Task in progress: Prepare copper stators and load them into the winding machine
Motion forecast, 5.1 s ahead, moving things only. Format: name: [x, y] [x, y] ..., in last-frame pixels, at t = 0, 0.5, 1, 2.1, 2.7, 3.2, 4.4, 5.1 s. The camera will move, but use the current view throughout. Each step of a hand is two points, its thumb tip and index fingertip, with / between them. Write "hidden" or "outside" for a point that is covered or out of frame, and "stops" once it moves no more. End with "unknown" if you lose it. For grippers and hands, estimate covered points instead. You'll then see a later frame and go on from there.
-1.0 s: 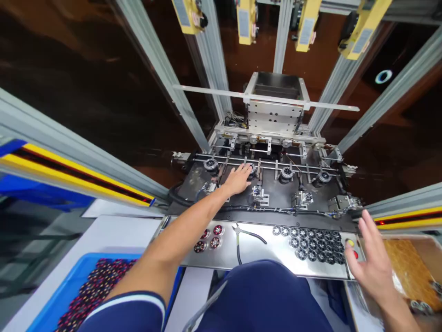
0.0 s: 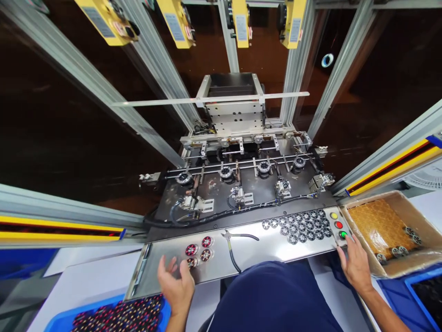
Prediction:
left hand: [186, 259]/[163, 255] [192, 254]/[174, 249] [193, 254]/[174, 249] [194, 254]/[179, 248] [192, 255]/[175, 250] [192, 255]/[174, 250] [193, 254]/[179, 248] [194, 253]/[180, 248]
right hand: [337, 249]/[344, 235] [337, 238]/[343, 226] [334, 231]/[338, 222] [334, 232]/[339, 220] [334, 232]/[337, 223] [334, 232]/[337, 223] [334, 232]/[339, 220] [334, 231]/[339, 219]

